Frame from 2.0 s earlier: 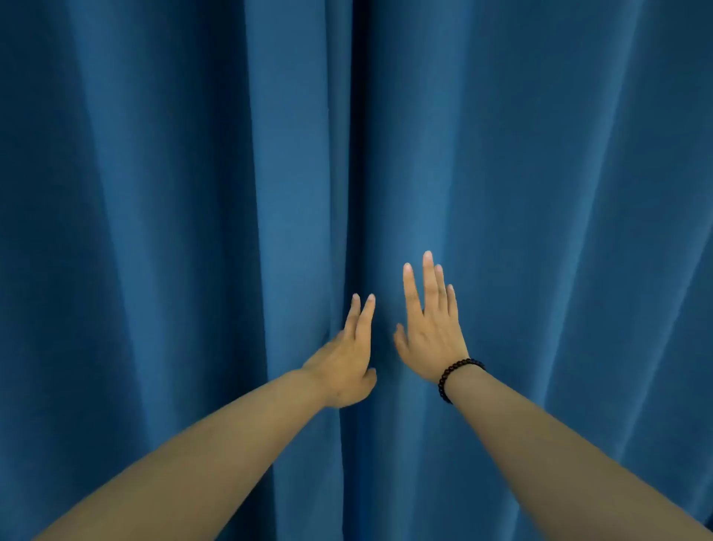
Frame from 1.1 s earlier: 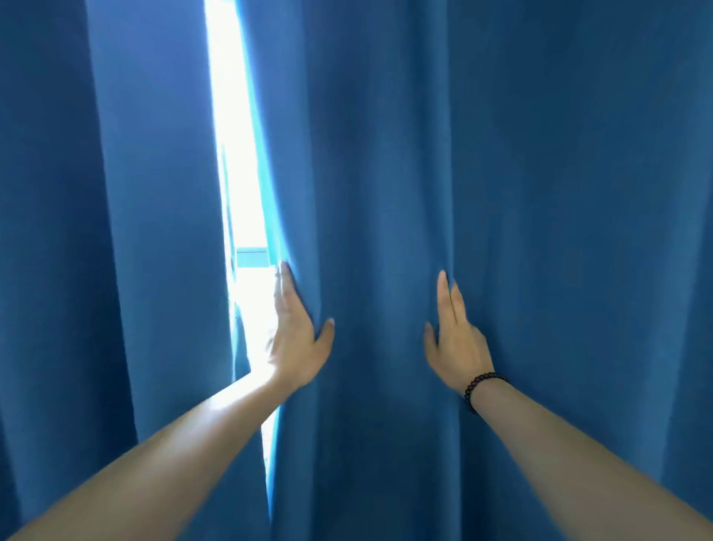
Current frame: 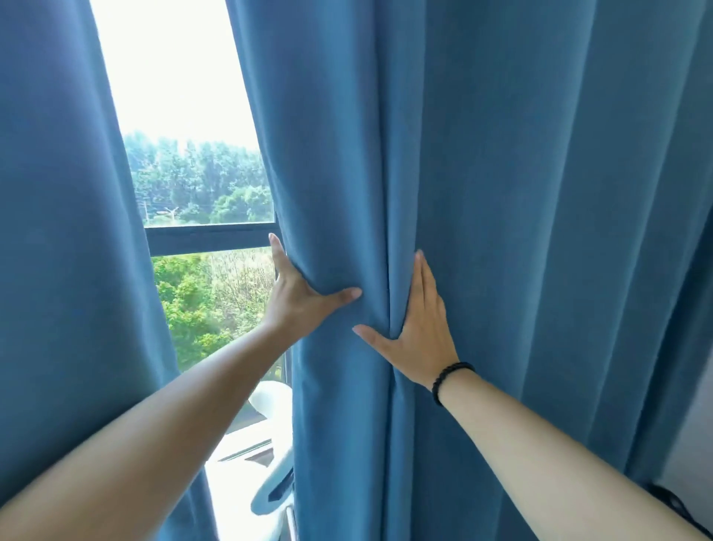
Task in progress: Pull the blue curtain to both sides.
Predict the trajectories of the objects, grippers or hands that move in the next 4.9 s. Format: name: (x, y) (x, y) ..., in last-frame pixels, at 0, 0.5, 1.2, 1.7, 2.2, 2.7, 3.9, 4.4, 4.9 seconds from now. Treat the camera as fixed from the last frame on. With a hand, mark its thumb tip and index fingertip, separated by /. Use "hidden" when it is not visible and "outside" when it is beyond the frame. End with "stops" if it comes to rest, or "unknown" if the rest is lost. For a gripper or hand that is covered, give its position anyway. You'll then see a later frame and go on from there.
blue curtain panel: (479, 268) (512, 283) (561, 257) (603, 248) (620, 249) (611, 233) (605, 234) (625, 233) (670, 225)
left hand: (361, 290)/(274, 232) (433, 288)/(378, 229) (522, 254)/(474, 210) (566, 232)/(544, 212) (596, 218)/(550, 174) (596, 226)/(588, 186) (608, 215)/(598, 178) (632, 215)/(623, 174) (673, 212)/(665, 173)
right hand: (353, 325)/(414, 251) (443, 306)/(544, 255) (520, 298)/(547, 258) (501, 313)/(560, 264) (571, 300)/(587, 257) (580, 295)/(594, 254) (552, 262)/(609, 236) (586, 278)/(618, 248) (634, 252)/(710, 239)

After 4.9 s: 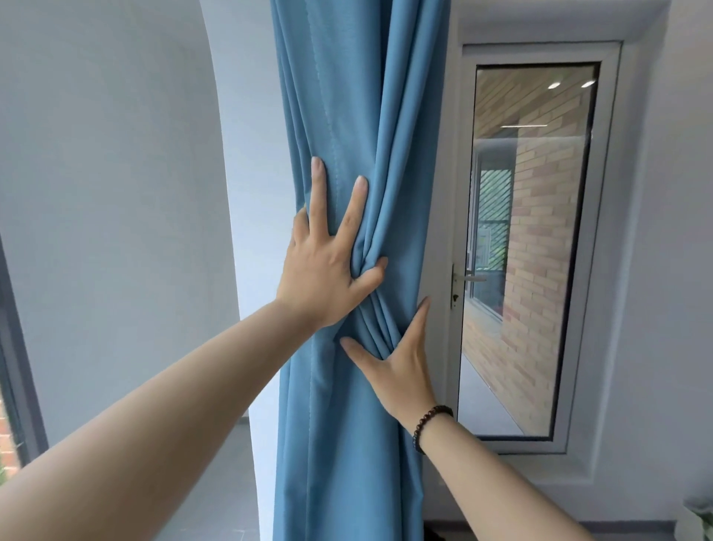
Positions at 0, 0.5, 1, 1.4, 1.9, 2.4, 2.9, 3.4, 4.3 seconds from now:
blue curtain panel: (356, 268) (370, 260) (381, 271) (371, 266) (357, 262) (343, 261) (324, 259) (335, 256) (375, 239)
left hand: (386, 258)/(359, 178) (411, 240)/(382, 182) (417, 235)/(392, 179) (399, 253)/(371, 192) (369, 242)/(348, 200) (359, 241)/(335, 199) (337, 237)/(317, 197) (345, 231)/(328, 197) (391, 226)/(373, 200)
right hand: (342, 342)/(424, 294) (348, 352)/(411, 292) (372, 345)/(399, 291) (353, 339)/(373, 285) (342, 319)/(357, 284) (338, 288)/(366, 256) (326, 288)/(335, 265) (312, 293)/(334, 263) (376, 279)/(383, 251)

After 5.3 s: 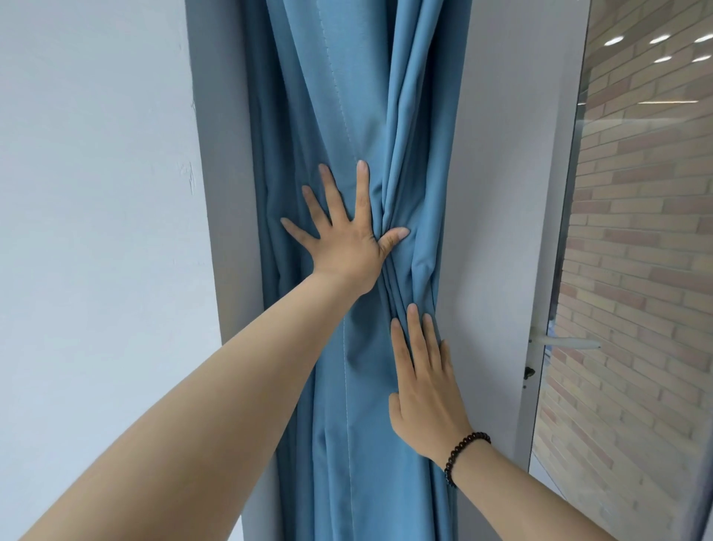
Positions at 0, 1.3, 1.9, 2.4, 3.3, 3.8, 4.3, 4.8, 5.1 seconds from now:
blue curtain panel: (356, 268) (344, 233) (334, 232) (325, 230) (336, 235) (335, 227) (329, 220) stops
left hand: (408, 221)/(355, 162) (371, 241)/(309, 188) (358, 240)/(297, 195) (354, 247)/(294, 208) (373, 250)/(311, 221) (369, 250)/(309, 224) (369, 250)/(310, 223) (367, 253)/(311, 225) (357, 250)/(316, 225)
right hand: (403, 395)/(399, 322) (356, 251)/(348, 202) (310, 203)/(314, 130) (299, 189)/(302, 128) (313, 190)/(322, 134) (309, 187)/(313, 120) (291, 188)/(274, 96) (293, 180)/(280, 93) (300, 182)/(293, 117)

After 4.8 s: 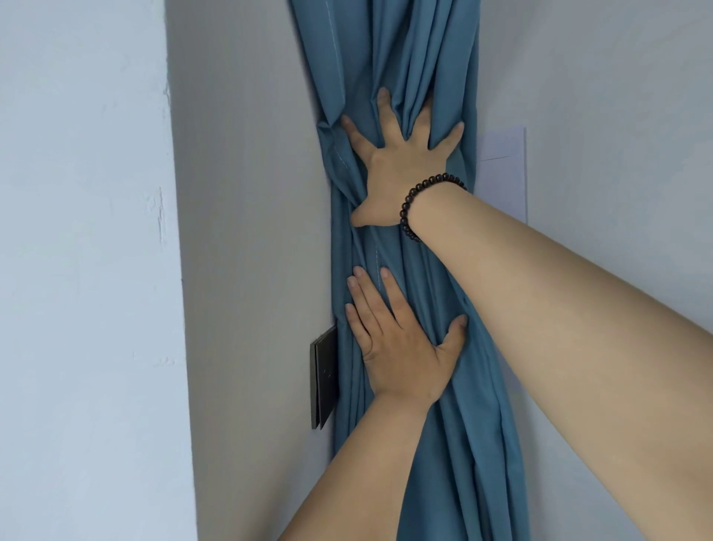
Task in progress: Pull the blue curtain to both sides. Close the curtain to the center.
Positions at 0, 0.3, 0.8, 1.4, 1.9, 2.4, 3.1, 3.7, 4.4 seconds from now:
blue curtain panel: (403, 268) (401, 273) (407, 286) (422, 329) (397, 382) outside hidden hidden hidden
left hand: (456, 315)/(377, 274) (441, 312)/(383, 274) (423, 345)/(397, 299) (458, 416)/(373, 342) outside/(343, 483) outside unknown
right hand: (356, 217)/(343, 110) (365, 219)/(358, 137) (398, 253)/(396, 202) (410, 336)/(423, 269) (397, 497)/(412, 384) outside unknown

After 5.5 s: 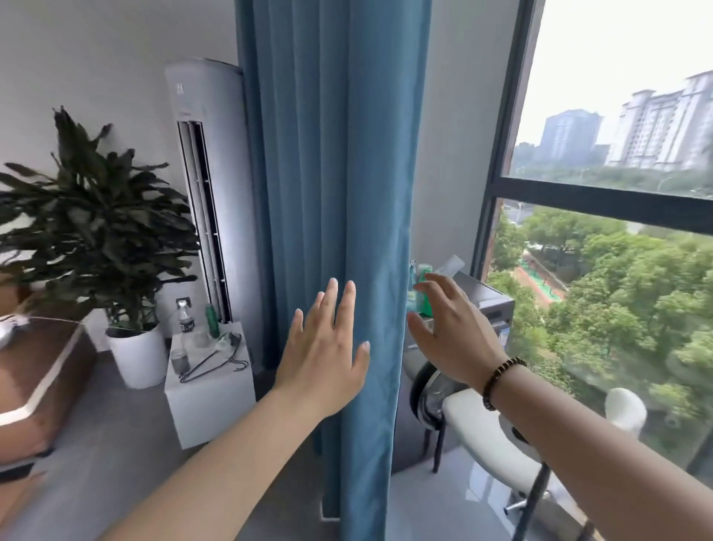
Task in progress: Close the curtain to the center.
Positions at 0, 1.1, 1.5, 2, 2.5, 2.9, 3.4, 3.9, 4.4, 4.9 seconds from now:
blue curtain panel: (340, 245) (352, 206) (342, 195) (311, 182) (285, 185) (292, 181) (308, 171) (304, 165) (307, 162) (300, 164)
left hand: (368, 335)/(345, 276) (358, 244)/(333, 212) (353, 238)/(340, 209) (328, 225)/(309, 195) (314, 226)/(290, 191) (295, 223)/(289, 190) (309, 215)/(307, 183) (327, 198)/(303, 173) (317, 195)/(305, 177) (317, 196)/(292, 173)
right hand: (412, 311)/(418, 285) (375, 225)/(395, 196) (365, 221)/(371, 195) (325, 204)/(337, 180) (307, 197)/(295, 186) (305, 173)/(326, 154) (312, 168)/(343, 146) (309, 160)/(323, 141) (302, 163)/(316, 144) (296, 168)/(303, 152)

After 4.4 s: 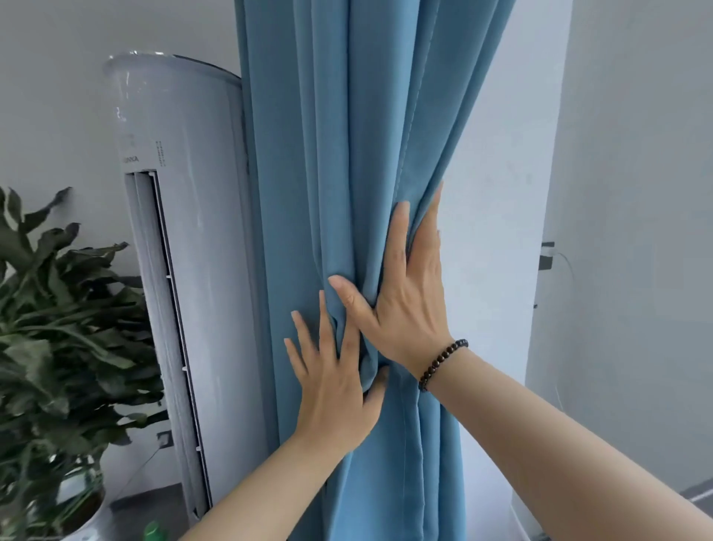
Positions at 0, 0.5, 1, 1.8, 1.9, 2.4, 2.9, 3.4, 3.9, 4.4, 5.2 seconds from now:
blue curtain panel: (356, 262) (333, 264) (324, 259) (288, 233) (287, 231) (280, 233) (289, 237) (285, 226) (291, 225) (293, 230) (292, 234)
left hand: (388, 362)/(350, 302) (387, 355)/(306, 292) (337, 332)/(305, 282) (304, 292)/(265, 258) (300, 289)/(261, 257) (292, 273)/(261, 246) (305, 286)/(269, 257) (295, 277)/(269, 250) (291, 274)/(269, 252) (295, 281)/(281, 251) (290, 275)/(279, 248)
right hand: (334, 269)/(394, 197) (321, 276)/(341, 224) (305, 270)/(348, 217) (277, 235)/(307, 204) (274, 233)/(305, 202) (267, 223)/(299, 199) (292, 224)/(306, 203) (280, 228)/(272, 206) (265, 231)/(276, 208) (284, 234)/(285, 204) (289, 237)/(280, 205)

